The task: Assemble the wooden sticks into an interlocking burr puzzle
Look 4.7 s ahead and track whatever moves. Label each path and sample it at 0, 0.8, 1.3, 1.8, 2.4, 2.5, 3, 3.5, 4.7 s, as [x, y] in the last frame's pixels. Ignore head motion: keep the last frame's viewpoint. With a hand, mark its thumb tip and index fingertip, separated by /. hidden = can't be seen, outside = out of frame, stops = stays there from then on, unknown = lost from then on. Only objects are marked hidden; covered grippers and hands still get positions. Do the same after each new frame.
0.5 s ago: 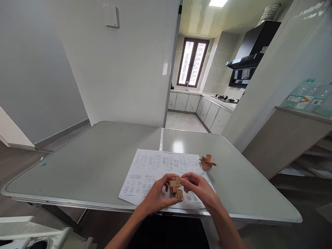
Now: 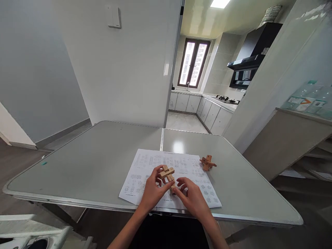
partly assembled light wooden burr puzzle: [167, 175] [172, 179] [174, 181] [167, 176] [174, 182] stops
notched light wooden stick: [173, 190] hidden hidden [179, 184] [185, 185] [184, 185] [185, 186] [184, 186] [180, 183]
left hand: [173, 181]/[166, 167] [178, 190]/[173, 172] [180, 194]/[176, 177] [175, 182]/[167, 170] [178, 193]/[175, 174] [178, 194]/[175, 175] [178, 194]/[176, 176] [176, 186]/[176, 173] [181, 197]/[177, 178]
right hand: [176, 186]/[176, 183] [182, 181]/[180, 175] [181, 181]/[178, 179] [182, 186]/[181, 185] [182, 179]/[186, 185] [182, 179]/[186, 184] [180, 182]/[184, 189] [180, 181]/[184, 188] [182, 184]/[181, 183]

